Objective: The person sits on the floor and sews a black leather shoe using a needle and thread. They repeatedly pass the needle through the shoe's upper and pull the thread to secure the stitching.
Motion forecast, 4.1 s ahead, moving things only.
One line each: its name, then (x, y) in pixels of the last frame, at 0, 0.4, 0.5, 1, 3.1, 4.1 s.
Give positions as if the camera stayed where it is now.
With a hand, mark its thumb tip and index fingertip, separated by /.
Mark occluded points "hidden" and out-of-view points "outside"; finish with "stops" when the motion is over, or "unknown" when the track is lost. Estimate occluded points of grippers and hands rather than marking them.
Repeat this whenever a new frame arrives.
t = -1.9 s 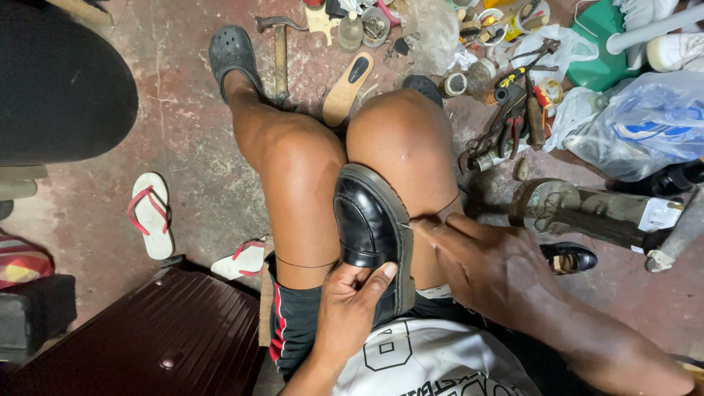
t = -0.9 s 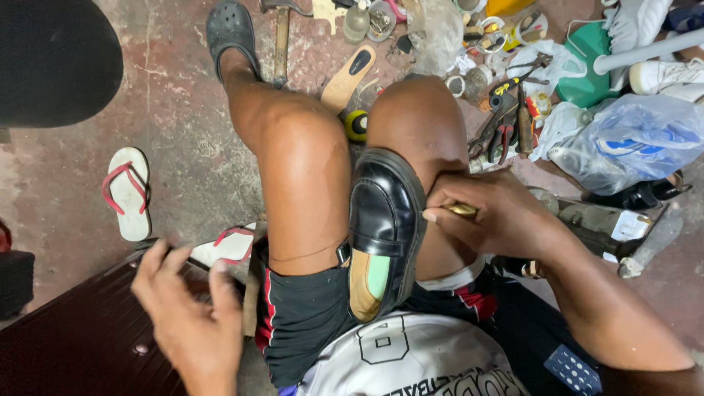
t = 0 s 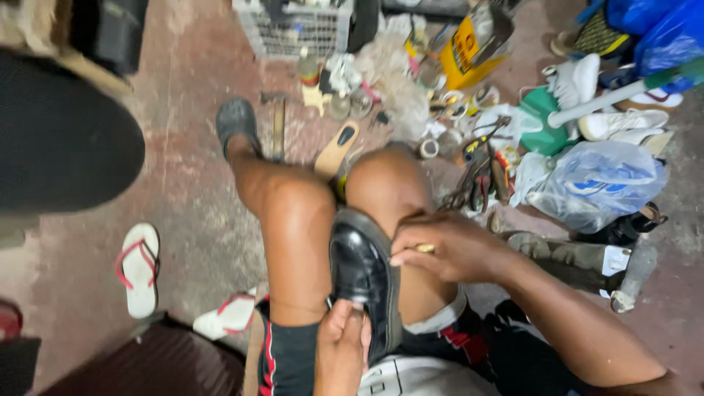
black leather loafer: (364, 280) (345, 256) (344, 252) (356, 281) hidden (365, 282)
brass-handled stitching awl: (422, 249) (396, 244) (393, 245) hidden hidden (412, 263)
left hand: (355, 306)/(368, 306) (356, 256)/(365, 249) (359, 253)/(368, 246) (356, 294)/(363, 289) unknown
right hand: (399, 263)/(403, 256) (383, 270)/(387, 257) (381, 270)/(385, 257) (395, 271)/(399, 257) (439, 196)/(440, 196) (378, 287)/(389, 235)

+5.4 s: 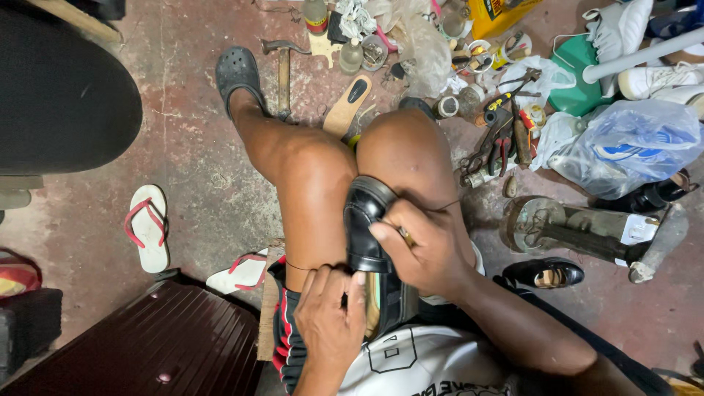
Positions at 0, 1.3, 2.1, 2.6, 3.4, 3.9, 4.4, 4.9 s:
black leather loafer: (376, 253) (370, 256) (377, 256) (389, 250) (395, 245) (388, 246) (385, 245) (382, 248)
brass-handled stitching awl: (405, 234) (415, 233) (405, 227) (451, 217) (474, 215) (449, 210) (468, 199) (485, 189)
black sewing thread: (303, 267) (309, 277) (309, 277) (320, 292) (307, 276) (315, 273) (312, 276) (437, 215)
left hand: (360, 275)/(351, 289) (388, 273)/(390, 263) (399, 279)/(397, 265) (280, 305)/(287, 304) (345, 289)/(357, 283) (385, 252)/(386, 275) (383, 264)/(388, 272) (366, 295)/(374, 276)
right hand: (382, 226)/(391, 234) (436, 244)/(418, 228) (428, 241)/(414, 227) (429, 228)/(432, 219) (443, 223)/(443, 214) (431, 234)/(435, 225) (430, 236)/(425, 218) (454, 208)/(500, 202)

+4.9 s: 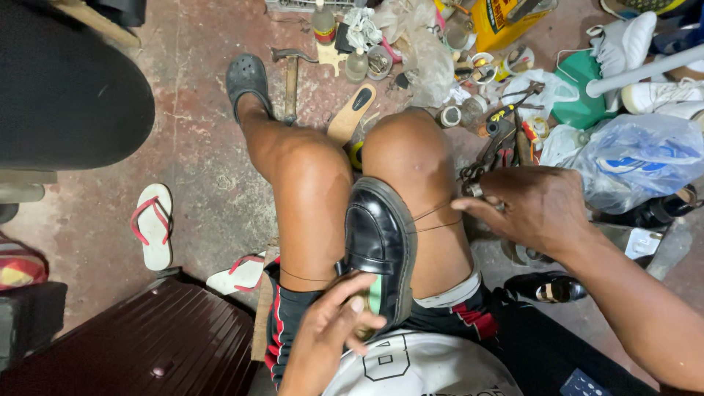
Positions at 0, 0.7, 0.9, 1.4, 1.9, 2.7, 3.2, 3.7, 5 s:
brass-handled stitching awl: (482, 195) (426, 234) (434, 231) (424, 241) (457, 243) (438, 243) (469, 244) (502, 245) (455, 236)
black sewing thread: (433, 218) (420, 233) (425, 229) (406, 239) (416, 234) (424, 248) (433, 214) (438, 232) (310, 265)
left hand: (361, 297)/(370, 279) (390, 236)/(389, 224) (418, 255)/(412, 231) (374, 233)/(372, 218) (427, 274)/(404, 204) (418, 292)/(394, 203) (431, 299)/(377, 189) (338, 281)/(327, 242) (345, 293)/(345, 286)
right hand: (451, 212)/(497, 208) (424, 249)/(454, 239) (430, 236)/(464, 231) (416, 259)/(424, 238) (427, 262)/(426, 249) (405, 263)/(404, 246) (605, 137)/(615, 127) (495, 248)/(469, 216) (430, 243)/(437, 232)

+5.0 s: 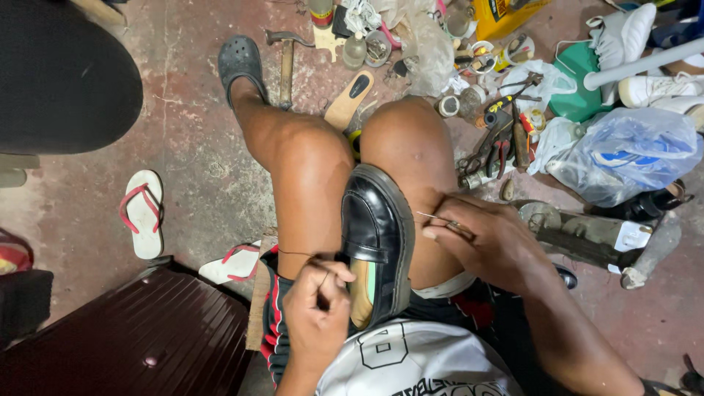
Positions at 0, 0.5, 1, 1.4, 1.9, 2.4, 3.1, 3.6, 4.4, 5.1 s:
black leather loafer: (377, 242) (371, 238) (374, 241) (372, 242) (367, 250) (372, 245) (387, 239) (394, 240) (384, 239) (380, 237)
brass-handled stitching awl: (453, 227) (384, 207) (426, 168) (417, 196) (407, 226) (399, 212) (456, 208) (473, 207) (440, 196) (427, 200)
black sewing thread: (306, 254) (298, 255) (296, 259) (302, 271) (302, 271) (302, 271) (306, 283) (290, 261) (305, 270) (422, 202)
left hand: (341, 283)/(341, 276) (359, 267)/(345, 286) (354, 274)/(341, 292) (388, 276)/(386, 250) (373, 268)/(373, 245) (386, 265)/(384, 245) (247, 296)/(254, 293) (334, 286)/(329, 282) (381, 248)/(388, 251) (370, 254)/(378, 254)
right hand: (428, 234)/(435, 222) (358, 192)/(373, 200) (413, 168)/(417, 190) (472, 192)/(449, 175) (425, 237)/(403, 217) (429, 233)/(406, 214) (434, 219)/(436, 208) (446, 215)/(446, 208) (424, 216)/(432, 207) (416, 217)/(446, 196)

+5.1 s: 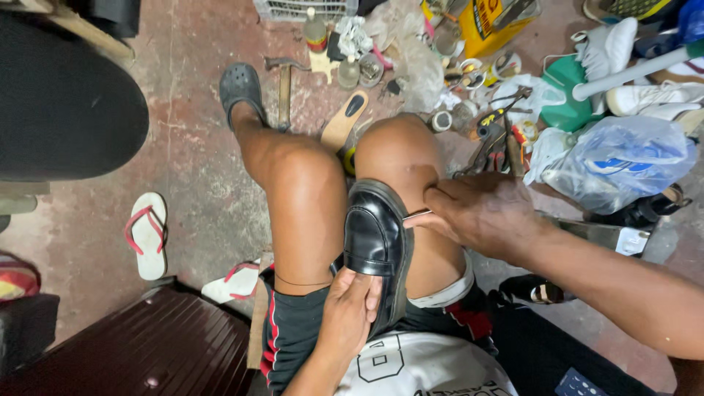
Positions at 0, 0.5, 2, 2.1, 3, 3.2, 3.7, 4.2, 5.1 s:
brass-handled stitching awl: (420, 213) (476, 204) hidden hidden (418, 223) (425, 225) (429, 223) (408, 224) (449, 201)
black sewing thread: (416, 216) (427, 216) (422, 207) (423, 206) (305, 279) (308, 276) (305, 261) (292, 268) (308, 283)
left hand: (369, 269)/(377, 268) (346, 302)/(350, 279) (426, 265)/(383, 173) (428, 263)/(384, 171) (234, 310)/(228, 342) (281, 296)/(259, 281) (331, 275)/(318, 298) (347, 275)/(337, 280) (359, 305)/(357, 286)
right hand: (410, 230)/(439, 209) (446, 218)/(492, 207) (592, 119)/(613, 119) (569, 156)/(571, 145) (381, 243)/(393, 195) (390, 249)/(398, 181) (406, 251)/(414, 201) (385, 223)/(394, 231) (436, 177)/(426, 189)

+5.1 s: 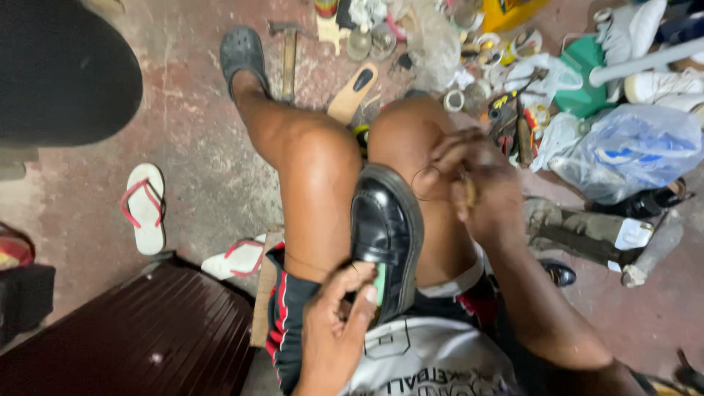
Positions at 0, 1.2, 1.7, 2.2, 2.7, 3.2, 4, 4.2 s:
black leather loafer: (385, 240) (378, 245) (387, 241) (400, 236) stops
brass-handled stitching awl: (469, 189) (409, 208) (431, 201) (479, 201) (490, 204) (473, 195) (468, 207) hidden
black sewing thread: (319, 267) (311, 270) (311, 270) (329, 251) (306, 261) (314, 256) (312, 261) (312, 262)
left hand: (368, 289)/(365, 270) (385, 260)/(388, 237) (377, 284)/(386, 278) (310, 277)/(292, 248) (349, 271)/(360, 283) (397, 238)/(405, 256) (395, 245)/(400, 262) (393, 248)/(392, 269)
right hand: (456, 164)/(444, 176) (436, 223)/(417, 207) (418, 208)/(420, 200) (455, 211)/(454, 199) (461, 208)/(458, 198) (450, 217)/(453, 209) (444, 223)/(446, 213) (452, 225)/(441, 210)

